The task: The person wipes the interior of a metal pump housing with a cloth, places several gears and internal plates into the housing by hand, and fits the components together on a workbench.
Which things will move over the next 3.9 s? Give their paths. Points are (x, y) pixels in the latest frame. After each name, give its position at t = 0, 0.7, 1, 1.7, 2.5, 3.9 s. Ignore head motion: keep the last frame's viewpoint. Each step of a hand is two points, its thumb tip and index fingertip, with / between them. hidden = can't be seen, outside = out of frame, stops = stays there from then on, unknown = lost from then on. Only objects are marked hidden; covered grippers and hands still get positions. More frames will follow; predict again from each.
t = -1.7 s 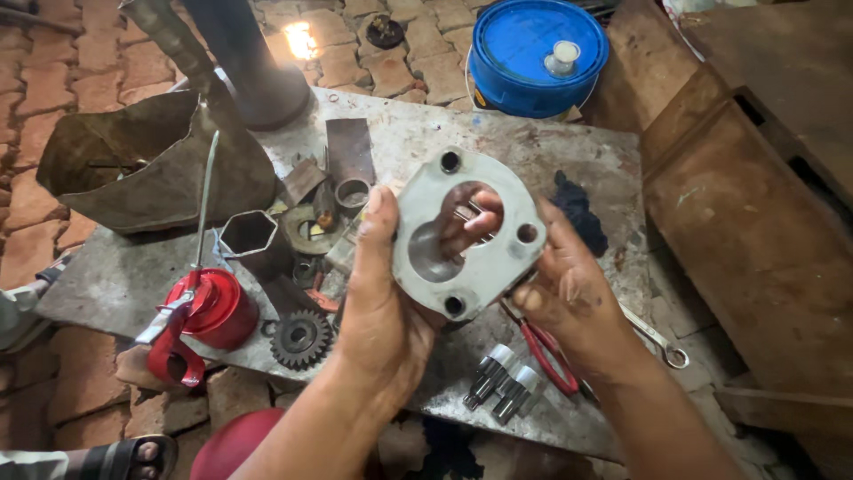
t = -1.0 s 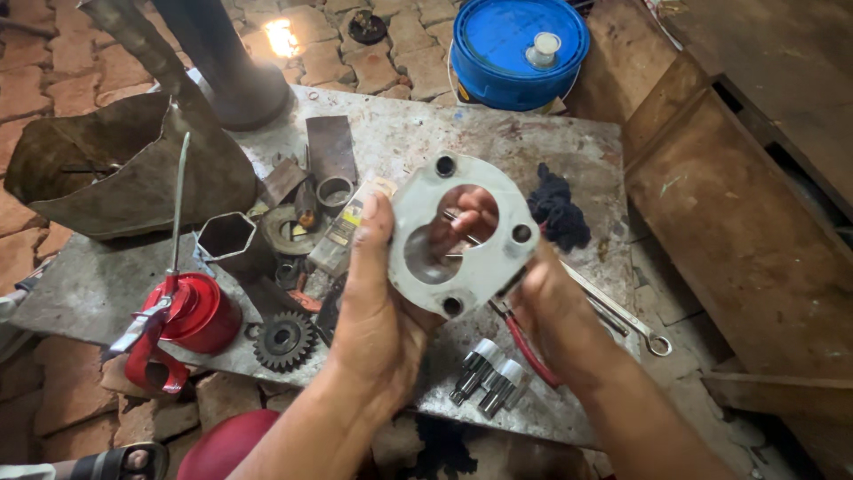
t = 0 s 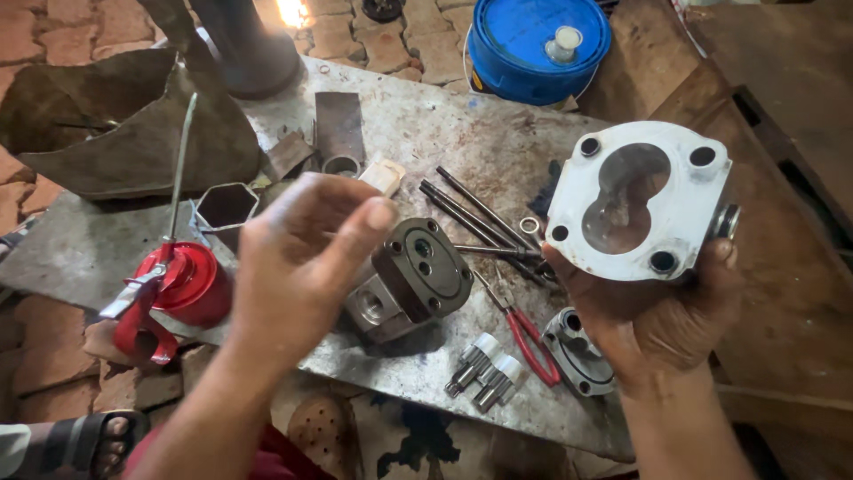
silver pump housing with figure-eight bore: (640, 203) (628, 209) (603, 212) (567, 211) (529, 216) (520, 230)
left hand: (387, 214)/(384, 211) (415, 288)/(380, 196) (424, 334)/(396, 198) (423, 344)/(406, 211) (430, 352)/(416, 214) (433, 345)/(410, 226)
right hand: (725, 245)/(650, 159) (717, 241)/(625, 187) (675, 235)/(611, 175) (642, 225)/(570, 181) (578, 224)/(538, 183) (554, 240)/(529, 205)

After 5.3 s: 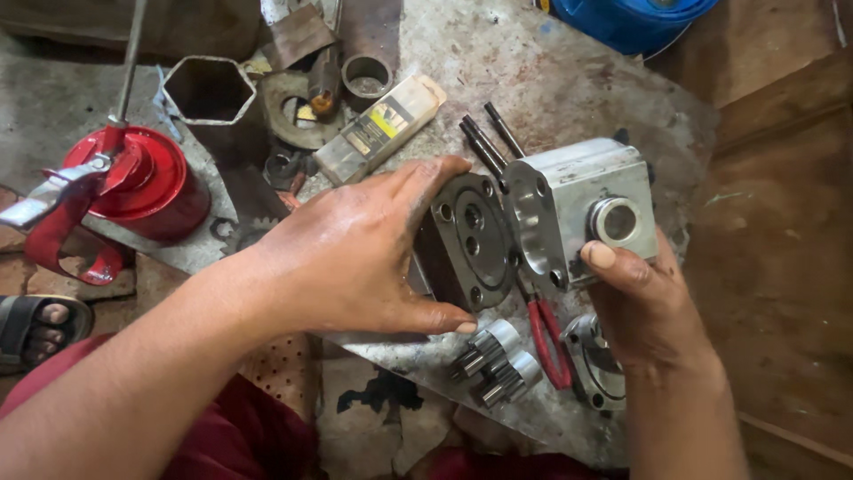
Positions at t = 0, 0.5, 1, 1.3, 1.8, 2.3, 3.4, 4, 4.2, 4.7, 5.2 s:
silver pump housing with figure-eight bore: (581, 213) (568, 221) (563, 225) (530, 235) (511, 233) (505, 229) (786, 212) (826, 244) (812, 241) (756, 227) (680, 227)
pump body with dark end plate and flange: (453, 247) (453, 253) (456, 259) (448, 258) (440, 255) (439, 256) (459, 231) (434, 235) (444, 232) (452, 229) (458, 236)
left hand: (464, 332)/(460, 159) (455, 329)/(449, 163) (458, 330)/(440, 164) (452, 324)/(441, 170) (456, 326)/(445, 168) (461, 323)/(446, 162) (465, 312)/(461, 154) (444, 320)/(435, 156) (450, 315)/(435, 157) (453, 313)/(453, 151) (460, 317)/(455, 153)
right hand: (598, 250)/(583, 187) (560, 265)/(567, 184) (559, 276)/(567, 203) (504, 295)/(553, 168) (485, 287)/(555, 153) (478, 280)/(550, 148) outside outside/(801, 216) outside/(805, 225) (812, 297)/(758, 228) (689, 269)/(674, 204)

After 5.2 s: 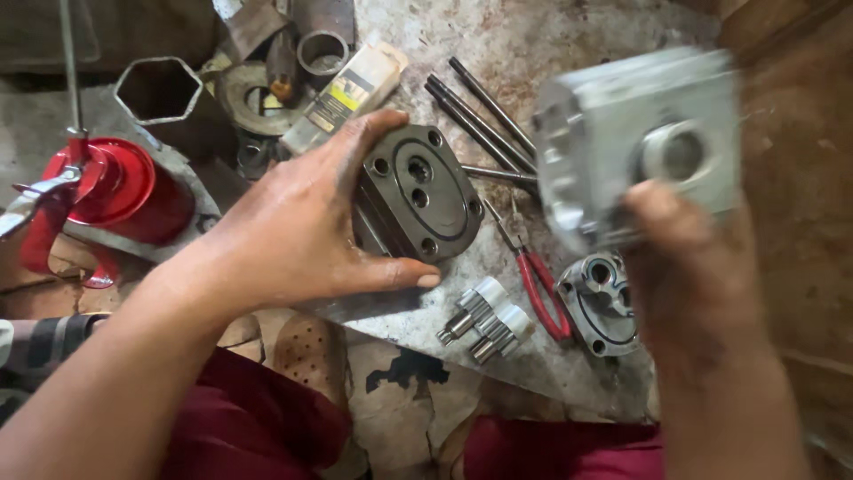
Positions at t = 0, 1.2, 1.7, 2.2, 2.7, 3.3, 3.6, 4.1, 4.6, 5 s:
silver pump housing with figure-eight bore: (640, 149) (446, 190) (443, 204) (454, 210) (422, 227) (408, 199) (407, 198) (512, 127) (699, 87) (686, 114)
pump body with dark end plate and flange: (411, 197) (370, 230) (366, 235) (354, 151) (333, 253) (307, 243) (311, 247) (274, 214) (256, 186) (247, 190)
left hand: (425, 280)/(395, 111) (433, 296)/(384, 120) (434, 283)/(392, 130) (444, 304)/(392, 134) (417, 301)/(365, 146) (410, 293)/(325, 139) (409, 298)/(328, 133) (391, 249)/(285, 128) (331, 191)/(283, 127) (348, 217)/(268, 109)
right hand: (643, 192)/(641, 126) (419, 253)/(480, 106) (404, 281)/(498, 112) (434, 307)/(493, 142) (473, 50)/(442, 119) (358, 6)/(377, 102) (351, 20)/(379, 115) (485, 19)/(493, 67) (692, 0)/outside (620, 35)/(621, 37)

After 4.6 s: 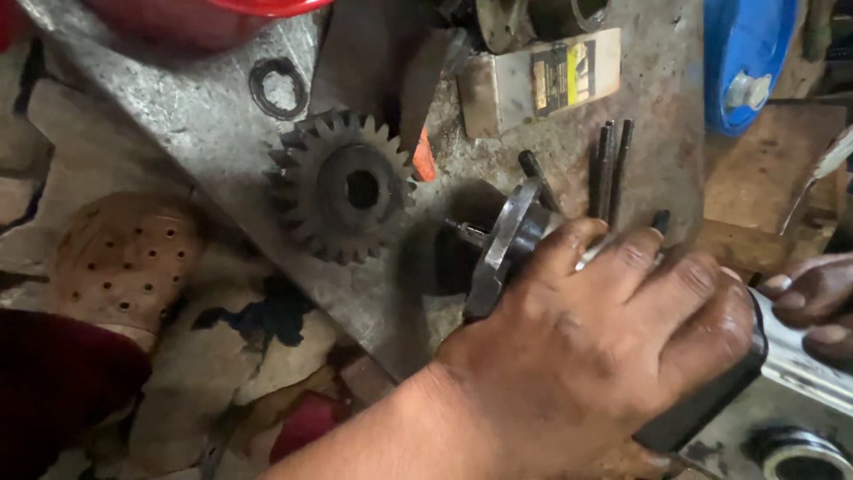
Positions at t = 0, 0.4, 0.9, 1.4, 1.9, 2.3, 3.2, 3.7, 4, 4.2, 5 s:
silver pump housing with figure-eight bore: (780, 407) (759, 413) (797, 473) (751, 428) (775, 457) (778, 441) outside outside outside outside outside
pump body with dark end plate and flange: (606, 320) (639, 359) (680, 437) (678, 433) (673, 430) (689, 435) (715, 410) (701, 391) stops
left hand: (702, 425)/(719, 304) (711, 479)/(773, 311) outside/(800, 362) outside/(789, 353) outside/(798, 366) outside/(802, 358) outside/(848, 382) outside outside outside outside
right hand: (817, 353)/(833, 338) (766, 324)/(756, 316) outside outside outside (762, 473)/outside outside outside outside outside outside

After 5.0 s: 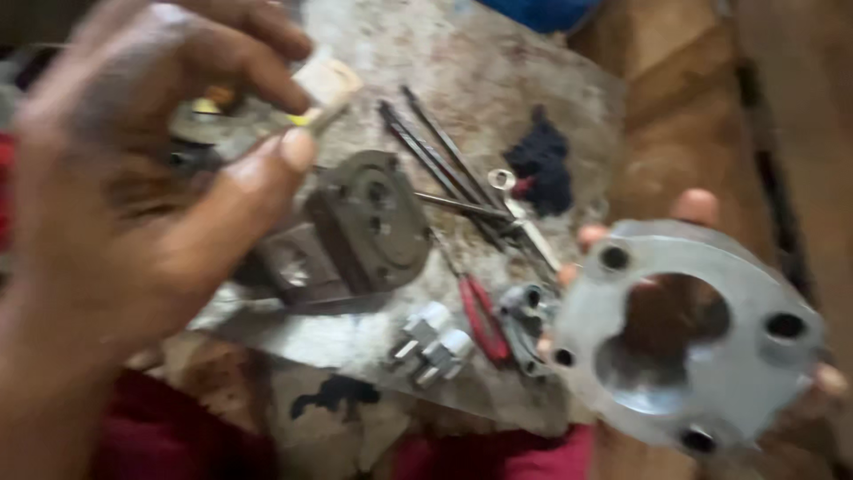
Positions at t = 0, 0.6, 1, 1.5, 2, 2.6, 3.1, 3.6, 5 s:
silver pump housing with figure-eight bore: (686, 333) (701, 342) (666, 317) (660, 293) (605, 278) (671, 325) (624, 403) (610, 359) (548, 194)
pump body with dark end plate and flange: (340, 233) (340, 233) (340, 233) (340, 233) (340, 233) (340, 233) (340, 233) (340, 233) (363, 236)
left hand: (295, 140)/(277, 108) (499, 247)/(495, 202) (575, 368)/(596, 308) (258, 44)/(240, 13) (165, 59)/(140, 27) (460, 270)/(454, 181) outside/(601, 287) (546, 454)/(585, 257) (374, 306)/(361, 161)
right hand: outside/(758, 218) outside/(792, 242) (846, 333)/(682, 230) (712, 294)/(607, 205) (527, 220)/(458, 172) (750, 264)/(649, 244) (699, 434)/(722, 372) (625, 414)/(628, 264) (578, 194)/(569, 148)

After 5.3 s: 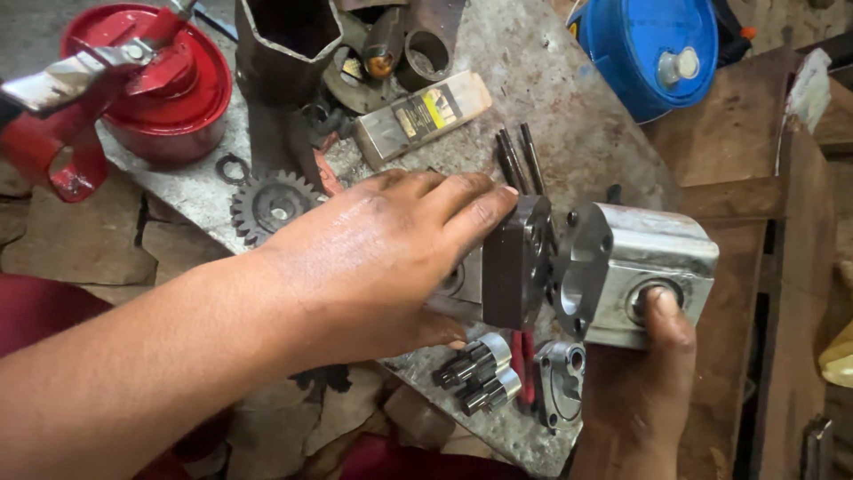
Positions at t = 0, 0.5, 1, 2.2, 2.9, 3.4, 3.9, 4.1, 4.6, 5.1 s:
silver pump housing with figure-eight bore: (634, 277) (621, 264) (628, 265) (585, 260) (586, 260) (583, 264) (583, 267) (584, 258) (587, 243) (600, 234)
pump body with dark end plate and flange: (480, 264) (488, 263) (484, 260) (479, 259) (474, 257) (476, 262) (479, 257) (473, 251) (488, 236) (483, 234)
left hand: (446, 335)/(506, 190) (440, 335)/(500, 193) (442, 337)/(496, 195) (450, 334)/(487, 196) (527, 343)/(487, 186) (528, 342)/(491, 184) (531, 341)/(492, 187) (531, 334)/(489, 185) (524, 322)/(479, 178) (531, 315)/(480, 173)
right hand: (664, 297)/(649, 244) (652, 278)/(630, 240) (659, 284)/(632, 245) (564, 273)/(625, 218) (560, 274)/(632, 209) (557, 277)/(625, 215) (554, 281)/(626, 216) (563, 274)/(627, 219) (554, 274)/(608, 193) (583, 276)/(575, 247)

